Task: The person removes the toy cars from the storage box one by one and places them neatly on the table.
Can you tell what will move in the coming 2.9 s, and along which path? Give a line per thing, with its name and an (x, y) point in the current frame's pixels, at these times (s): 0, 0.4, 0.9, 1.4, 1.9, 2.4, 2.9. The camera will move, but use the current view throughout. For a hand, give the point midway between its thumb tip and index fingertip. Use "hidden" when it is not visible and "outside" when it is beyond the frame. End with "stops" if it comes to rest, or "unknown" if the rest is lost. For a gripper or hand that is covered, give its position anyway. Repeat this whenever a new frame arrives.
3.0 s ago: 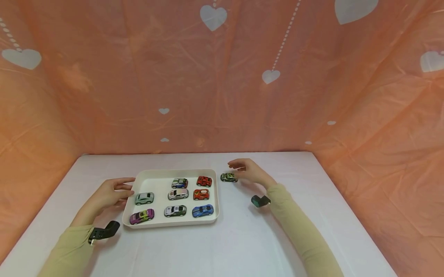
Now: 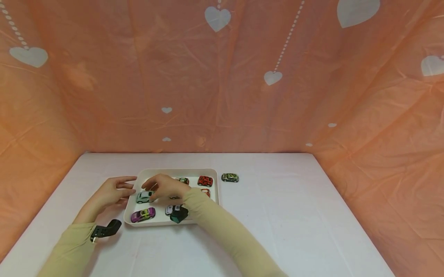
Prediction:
mint green toy car: (145, 197) (145, 197) (146, 197) (148, 197) (157, 188) (182, 181) (212, 180)
right hand: (142, 195) (143, 196) (143, 197) (146, 197) (155, 189) (180, 180) (211, 180)

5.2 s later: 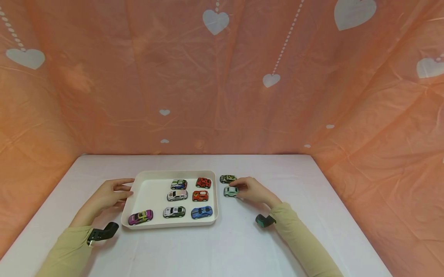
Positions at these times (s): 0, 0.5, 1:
right hand: (230, 191) (224, 183) (199, 176)

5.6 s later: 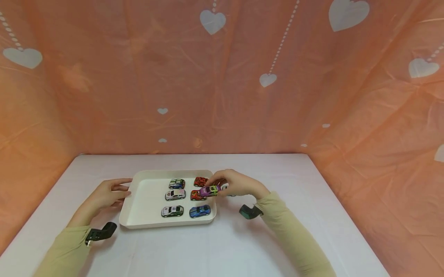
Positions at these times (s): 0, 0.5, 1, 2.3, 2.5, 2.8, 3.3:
purple and yellow toy car: (210, 191) (230, 198) (234, 203) stops
right hand: (209, 191) (229, 198) (234, 204) (233, 202) (231, 194) (224, 185) (205, 174)

